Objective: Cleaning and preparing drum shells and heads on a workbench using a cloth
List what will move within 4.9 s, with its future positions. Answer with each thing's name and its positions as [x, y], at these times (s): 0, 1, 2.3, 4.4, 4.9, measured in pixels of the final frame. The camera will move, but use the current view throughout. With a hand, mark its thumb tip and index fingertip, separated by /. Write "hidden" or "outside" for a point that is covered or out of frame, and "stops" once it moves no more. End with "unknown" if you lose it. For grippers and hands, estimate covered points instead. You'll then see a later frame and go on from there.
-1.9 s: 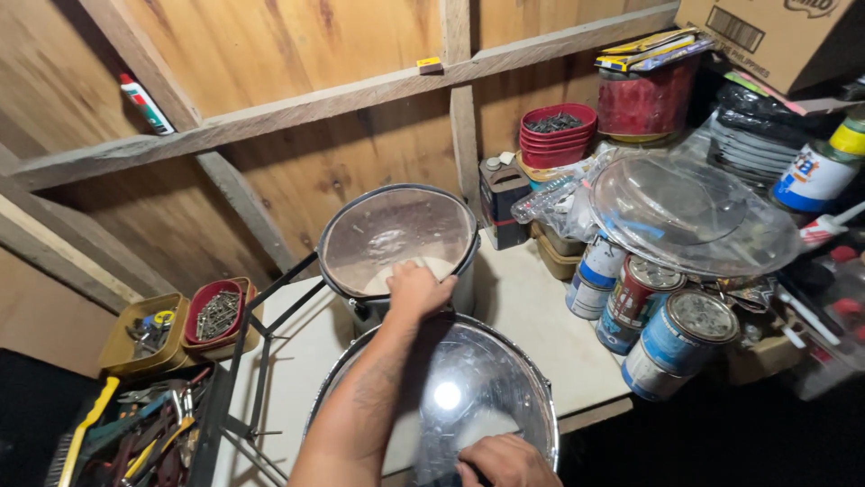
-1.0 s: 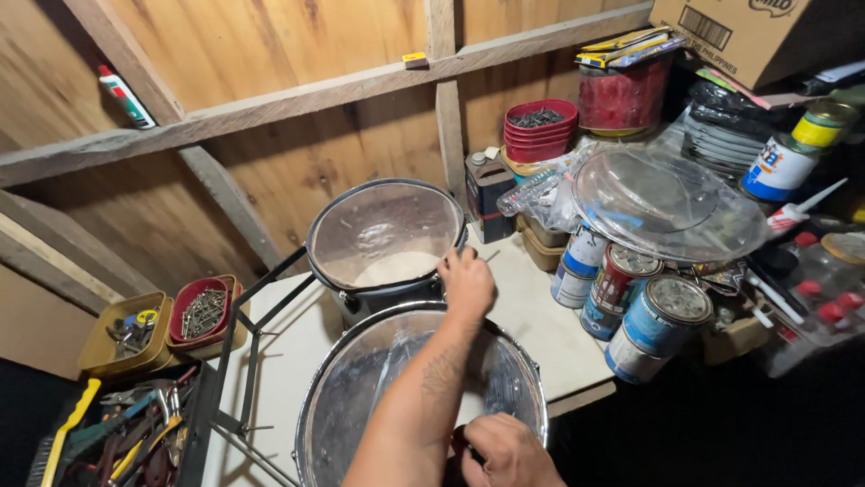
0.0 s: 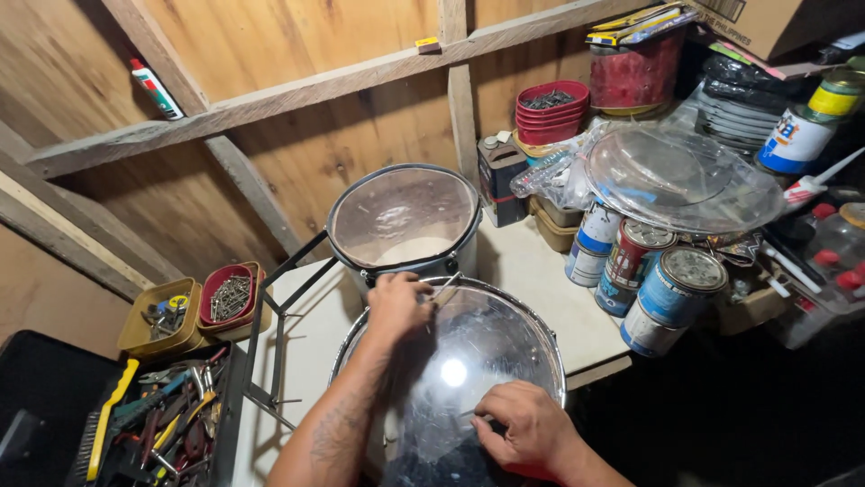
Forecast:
thin L-shaped metal wrench: [437, 289] [510, 314] [528, 343] [566, 372] [504, 334]
left hand: [431, 303]/[433, 291] [494, 333]/[490, 326] [503, 359]/[503, 360] [580, 427]/[582, 406] [472, 322]/[472, 315]
right hand: [474, 419]/[480, 421] [476, 423]/[487, 425] [486, 430]/[500, 434] outside/[533, 483] [560, 485]/[543, 468]

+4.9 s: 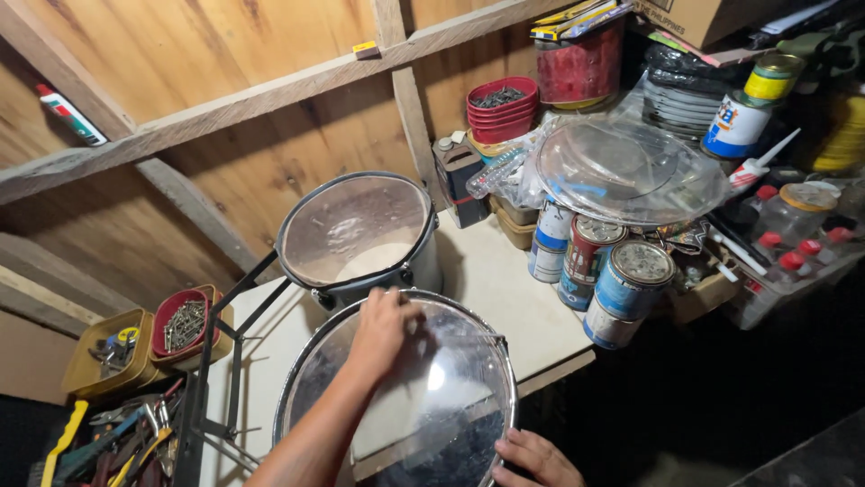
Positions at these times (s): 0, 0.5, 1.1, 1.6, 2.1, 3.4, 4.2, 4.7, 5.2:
thin L-shaped metal wrench: [457, 335] [503, 316] [512, 376] [509, 369] [505, 370] [460, 338] [562, 349] [535, 357] [507, 365]
left hand: [423, 326]/[424, 319] [498, 287]/[496, 286] [552, 435]/[533, 427] [534, 414]/[497, 396] [509, 413]/[491, 401] [426, 336]/[429, 328] [586, 353]/[561, 339] [571, 397]/[552, 386] [515, 407]/[513, 357]
right hand: [509, 486]/[491, 471] [508, 479]/[492, 471] [504, 480]/[492, 470] [509, 476]/[499, 443] [536, 477]/[520, 447] [488, 434]/[503, 377] [487, 431]/[494, 384] unknown

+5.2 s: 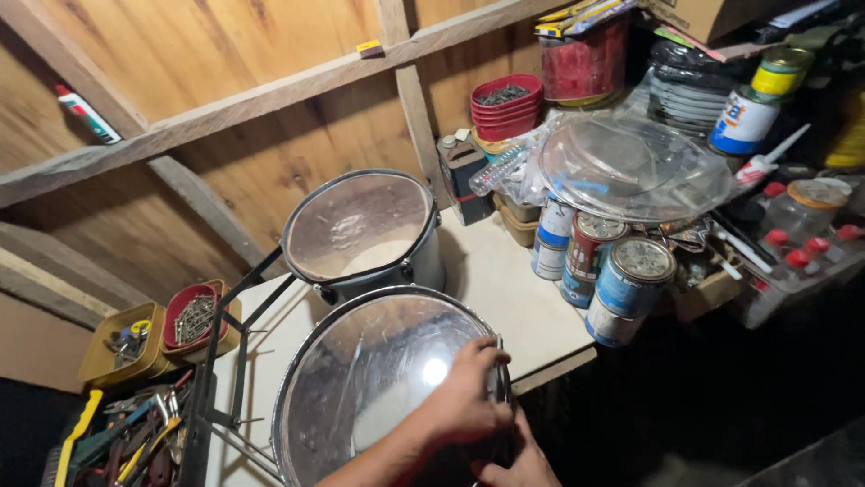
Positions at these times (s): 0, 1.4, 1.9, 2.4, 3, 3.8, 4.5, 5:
large drum with clear head and chrome rim: [392, 390] hidden hidden [389, 391] [396, 398] [392, 412] [392, 417] [390, 409]
thin L-shaped metal wrench: [503, 371] [558, 357] [532, 365] [504, 374] [516, 315] outside outside outside
left hand: [510, 413]/[509, 363] [579, 378]/[559, 359] [524, 408]/[519, 403] [519, 393]/[506, 368] [520, 358]/[511, 337] outside outside outside

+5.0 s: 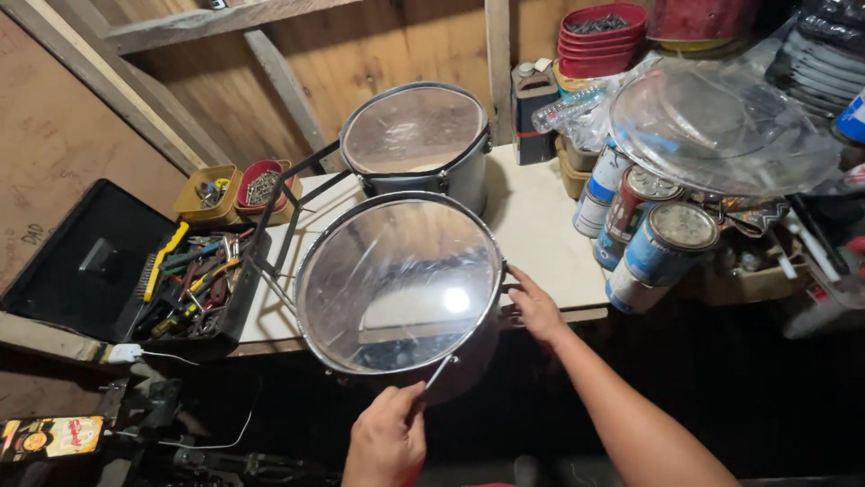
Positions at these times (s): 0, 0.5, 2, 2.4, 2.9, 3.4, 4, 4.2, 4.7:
large drum with clear head and chrome rim: [400, 288] [400, 288] [389, 268] [376, 256] stops
thin L-shaped metal wrench: [434, 377] [439, 376] [416, 351] [392, 339] [398, 337] [408, 339] [405, 344] [405, 342] [409, 337]
left hand: [421, 405]/[426, 384] [432, 407]/[431, 389] [412, 379]/[412, 363] [387, 363]/[388, 348] [399, 366]/[394, 367] [416, 362]/[405, 364] [414, 366]/[405, 363] [412, 363]/[405, 359] [415, 355]/[414, 360]
right hand: [511, 291]/[507, 266] [514, 302]/[505, 278] [454, 276]/[473, 237] [435, 264]/[452, 232] [433, 263]/[455, 240] stops

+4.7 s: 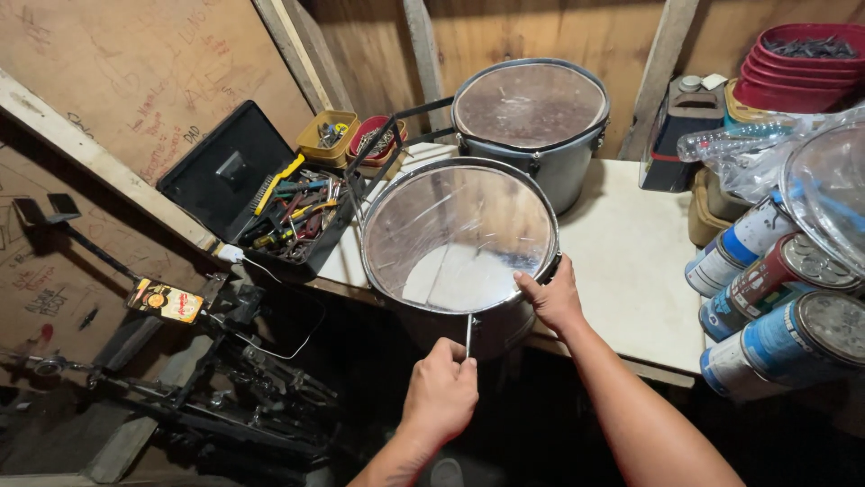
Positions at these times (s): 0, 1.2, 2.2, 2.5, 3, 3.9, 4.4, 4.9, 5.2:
thin L-shaped metal wrench: [469, 341] [466, 354] [437, 311] [443, 308] [436, 309] [467, 290] [473, 313] [481, 345] [467, 363]
left hand: [470, 361]/[466, 364] [459, 388]/[469, 370] [436, 266]/[417, 268] [426, 299]/[423, 292] [409, 304]/[412, 299] [458, 265]/[453, 235] [556, 301]/[562, 291] [533, 439]/[517, 418] [479, 440]/[472, 420]
right hand: [518, 275]/[547, 255] [517, 276]/[547, 255] [517, 271]/[555, 254] [516, 271]/[554, 254] [471, 305]/[557, 269] [535, 271]/[566, 253] [575, 238]/[558, 235] [539, 263]/[560, 234] [536, 263]/[557, 234]

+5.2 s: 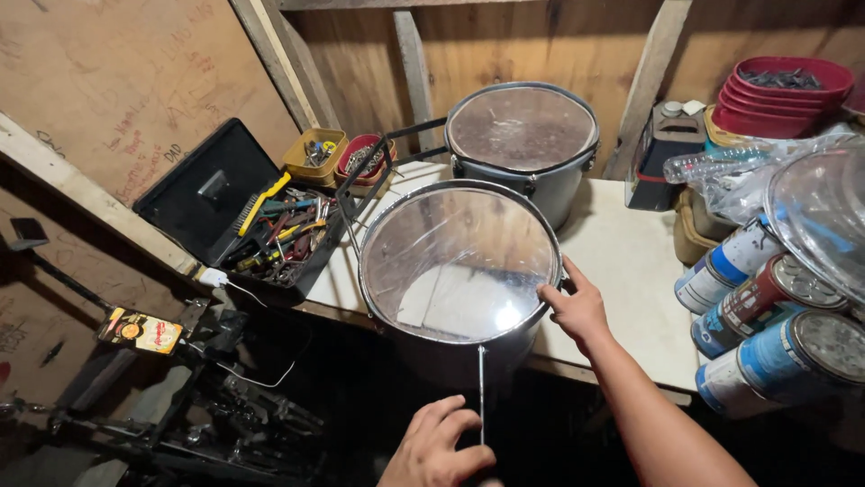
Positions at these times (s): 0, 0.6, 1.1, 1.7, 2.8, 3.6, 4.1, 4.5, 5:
large drum with clear head and chrome rim: [459, 271] [462, 269] [462, 270] [461, 268] [463, 268] [463, 271] [460, 271] [443, 270] [441, 268]
thin L-shaped metal wrench: [481, 394] [425, 348] [434, 334] [435, 332] [448, 324] [505, 333] [502, 378] [453, 382] [396, 371]
left hand: [499, 477]/[489, 455] [388, 352]/[376, 344] [393, 325]/[388, 298] [409, 307]/[407, 298] [408, 310]/[412, 304] [584, 308]/[569, 270] [572, 470]/[568, 450] [485, 453]/[486, 424] [364, 393]/[352, 386]
right hand: [543, 287]/[560, 256] [542, 286]/[561, 257] [544, 288]/[567, 258] [541, 285]/[565, 257] [542, 331]/[557, 294] [526, 342]/[541, 303] [521, 319]/[534, 293] [490, 313]/[515, 306] [491, 315]/[514, 311]

